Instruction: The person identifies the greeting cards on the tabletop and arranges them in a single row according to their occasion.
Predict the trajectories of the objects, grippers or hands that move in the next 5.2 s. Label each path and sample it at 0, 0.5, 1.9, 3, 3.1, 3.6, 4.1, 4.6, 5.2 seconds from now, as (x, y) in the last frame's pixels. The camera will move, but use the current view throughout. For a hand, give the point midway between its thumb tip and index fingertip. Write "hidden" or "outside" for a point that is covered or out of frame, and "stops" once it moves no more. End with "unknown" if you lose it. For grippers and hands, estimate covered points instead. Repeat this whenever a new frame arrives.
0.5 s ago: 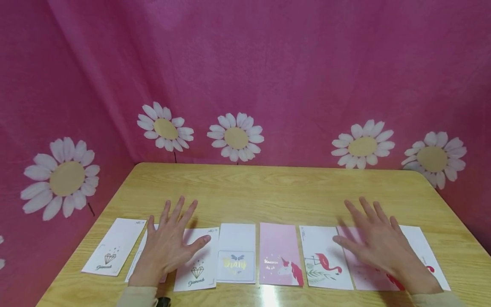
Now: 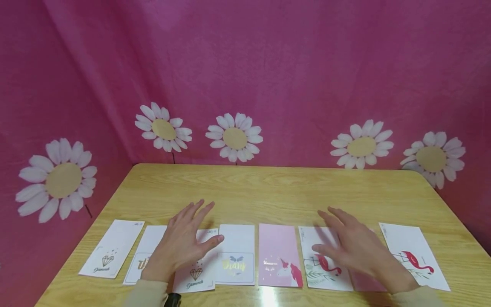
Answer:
pink unicorn greeting card: (279, 254) (279, 254) (279, 249) (276, 229) (274, 225) (268, 214) (254, 206) (237, 199) (215, 191)
left hand: (223, 216) (248, 221) (268, 227) (261, 209) (259, 206) (252, 198) (243, 198) (226, 194) (208, 190)
right hand: (315, 225) (295, 233) (287, 232) (288, 211) (288, 209) (283, 205) (271, 199) (254, 196) (232, 190)

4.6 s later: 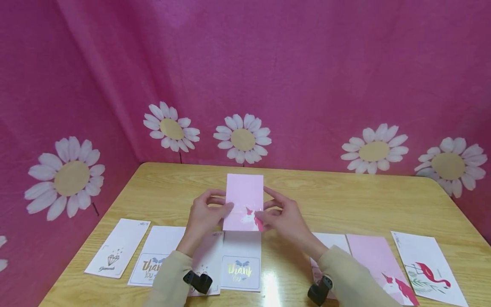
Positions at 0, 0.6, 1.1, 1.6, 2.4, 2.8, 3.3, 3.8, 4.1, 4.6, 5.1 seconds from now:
pink unicorn greeting card: (244, 202) (222, 193) (201, 189) (178, 184) (156, 182) stops
left hand: (233, 196) (215, 192) (196, 192) (176, 190) (154, 189) (154, 192) (153, 189) (169, 181) (180, 186) (196, 193) (210, 198)
right hand: (262, 199) (239, 192) (217, 193) (193, 196) (173, 195) (173, 196) (185, 185) (207, 179) (216, 181) (242, 190) (278, 202)

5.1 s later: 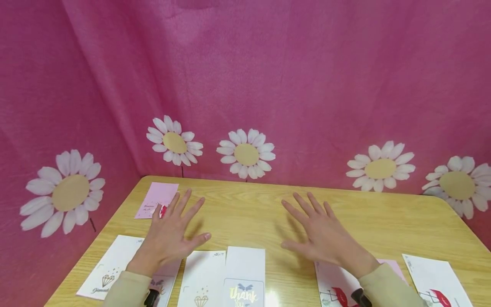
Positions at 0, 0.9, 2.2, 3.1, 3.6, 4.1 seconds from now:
pink unicorn greeting card: (393, 275) (393, 275) (393, 275) (390, 286) (394, 285) (396, 285)
left hand: (212, 213) (247, 223) (331, 244) (361, 260) (371, 256) (375, 256)

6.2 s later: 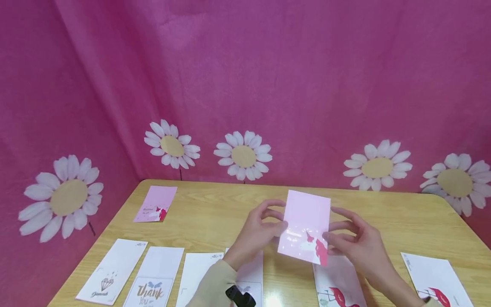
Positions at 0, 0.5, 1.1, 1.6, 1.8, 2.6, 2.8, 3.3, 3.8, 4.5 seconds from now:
pink unicorn greeting card: (305, 227) (279, 221) (257, 221) (242, 217) (235, 215) (205, 206) (198, 206) (184, 205) stops
left hand: (288, 211) (264, 208) (244, 208) (231, 208) (226, 207) (197, 203) (183, 195) (176, 200) stops
right hand: (327, 217) (299, 213) (275, 215) (258, 214) (250, 213) (219, 204) (213, 203) (199, 202) stops

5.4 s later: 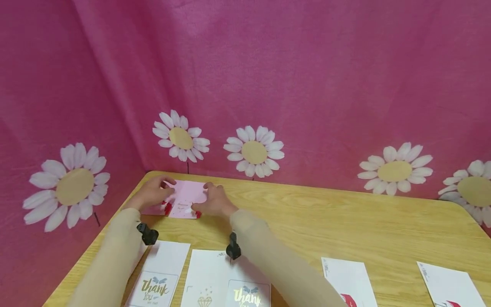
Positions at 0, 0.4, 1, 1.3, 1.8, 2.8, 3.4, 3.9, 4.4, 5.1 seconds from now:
white diamond greeting card: (137, 256) (137, 256) (137, 256) (137, 256) (118, 263) (140, 236) (173, 218) (207, 205) (226, 199) (231, 201)
left hand: (181, 190) (148, 228) (151, 234) (139, 243) (136, 244) (134, 221) (164, 205) (197, 194) (218, 191) (226, 196)
right hand: (203, 197) (197, 213) (178, 242) (161, 245) (153, 238) (171, 214) (195, 208) (227, 193) (245, 189) (247, 193)

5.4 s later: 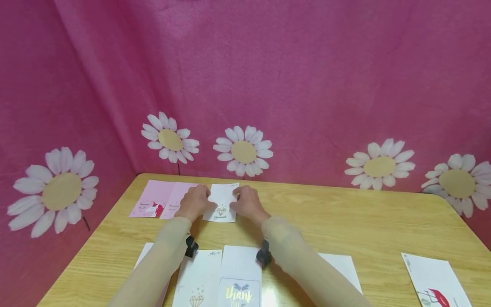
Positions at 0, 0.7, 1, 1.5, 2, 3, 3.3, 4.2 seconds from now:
white diamond greeting card: (198, 281) (198, 281) (198, 281) (198, 281) (198, 281) (196, 279) (196, 278) (193, 260)
left hand: (217, 199) (218, 200) (218, 193) (200, 228) (196, 257) (192, 254) (191, 254) (187, 236)
right hand: (236, 196) (235, 199) (238, 192) (236, 212) (218, 254) (212, 257) (213, 256) (212, 236)

